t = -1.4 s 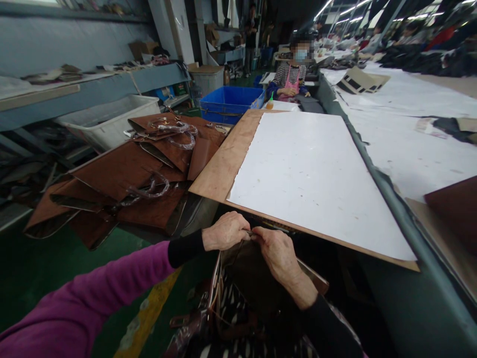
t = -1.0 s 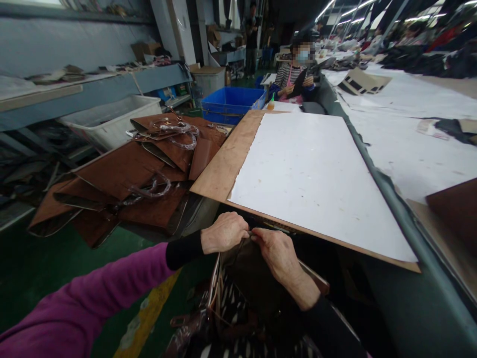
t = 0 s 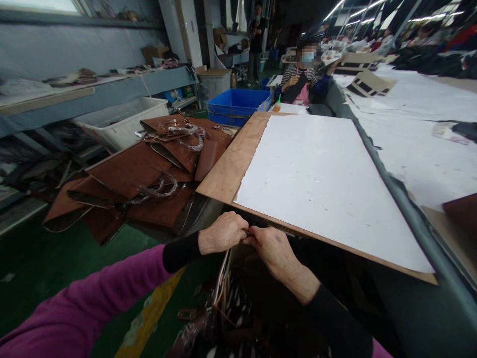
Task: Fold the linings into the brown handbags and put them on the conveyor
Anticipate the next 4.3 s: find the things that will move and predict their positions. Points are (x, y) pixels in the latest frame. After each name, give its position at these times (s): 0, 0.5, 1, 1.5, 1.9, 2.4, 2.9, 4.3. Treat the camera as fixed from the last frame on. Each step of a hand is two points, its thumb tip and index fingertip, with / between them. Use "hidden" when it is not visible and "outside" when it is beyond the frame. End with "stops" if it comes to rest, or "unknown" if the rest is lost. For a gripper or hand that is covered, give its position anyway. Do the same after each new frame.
brown handbag with khaki lining: (253, 286) (249, 287) (257, 290) (268, 298) (268, 294) (268, 295) (264, 297) (264, 301)
left hand: (244, 234)/(242, 241) (239, 244)/(238, 229) (217, 247)/(230, 240) (235, 247)/(242, 244) (236, 253)/(240, 245) (236, 243)/(240, 245) (244, 239)/(245, 243) (267, 249)/(262, 253)
right hand: (249, 240)/(250, 240) (244, 235)/(240, 237) (263, 229)/(260, 232) (278, 248)/(273, 250) (277, 247)/(277, 251) (276, 248)/(275, 252) (276, 248)/(274, 252) (276, 252)/(275, 255)

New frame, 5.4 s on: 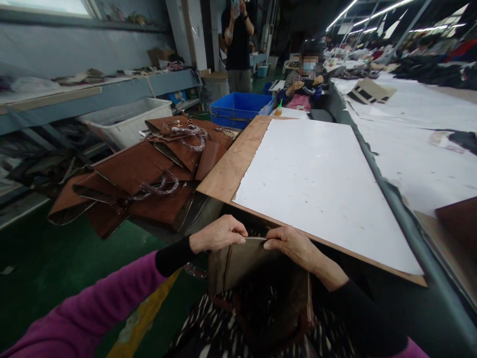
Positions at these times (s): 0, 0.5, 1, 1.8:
left hand: (242, 242)/(245, 247) (244, 240)/(246, 245) (229, 244)/(230, 244) (227, 246)/(228, 250)
right hand: (267, 244)/(272, 252) (250, 241)/(255, 250) (253, 241)/(257, 251) (239, 242)/(240, 253)

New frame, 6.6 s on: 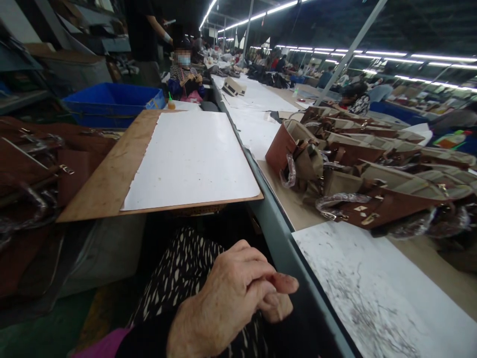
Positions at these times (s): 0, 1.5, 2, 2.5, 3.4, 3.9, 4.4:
brown handbag with khaki lining: (291, 154) (291, 154) (291, 154) (291, 154) (291, 154) (289, 152) (268, 162)

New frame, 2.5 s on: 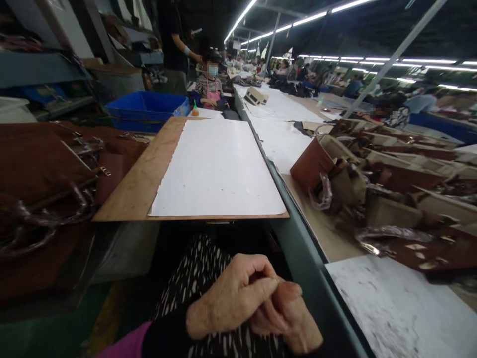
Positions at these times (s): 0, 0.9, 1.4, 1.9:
brown handbag with khaki lining: (320, 169) (320, 169) (323, 168) (302, 180)
left hand: (275, 283)/(275, 295) (254, 248)/(247, 260) unknown
right hand: (292, 285)/(280, 326) (290, 247)/(284, 289) (326, 184)/(324, 188) (318, 206)/(303, 202)

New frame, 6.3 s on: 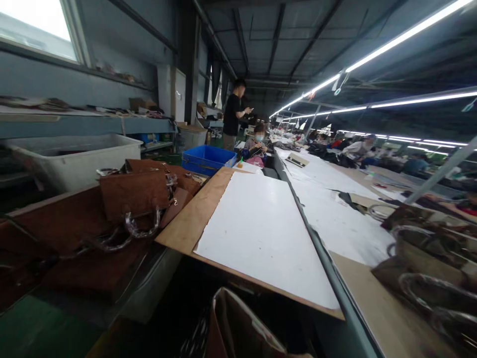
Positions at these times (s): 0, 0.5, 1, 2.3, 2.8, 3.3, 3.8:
brown handbag with khaki lining: hidden hidden (232, 324) outside outside stops

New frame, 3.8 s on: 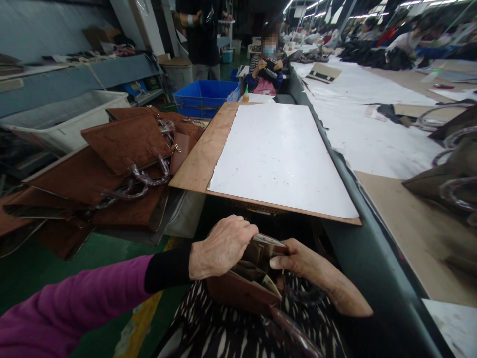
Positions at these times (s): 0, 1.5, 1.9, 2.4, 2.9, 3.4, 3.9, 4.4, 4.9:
brown handbag with khaki lining: (246, 278) (241, 274) (241, 275) (242, 279) (237, 280) (241, 277) (242, 279) (243, 274) (245, 272)
left hand: (251, 239)/(251, 244) (251, 256)/(253, 270) (247, 253)/(242, 262) (239, 246)/(244, 236) (234, 257)/(242, 230) (241, 239)/(237, 241) (237, 234)/(233, 239) (235, 228)/(232, 231) (234, 226)/(235, 229)
right hand: (272, 264)/(274, 268) (267, 254)/(258, 238) (266, 246)/(261, 243) (267, 241)/(263, 244) (273, 247)/(269, 248) (275, 247)/(270, 247) (275, 244)/(273, 251) (274, 240)/(272, 247) (274, 239)/(270, 244)

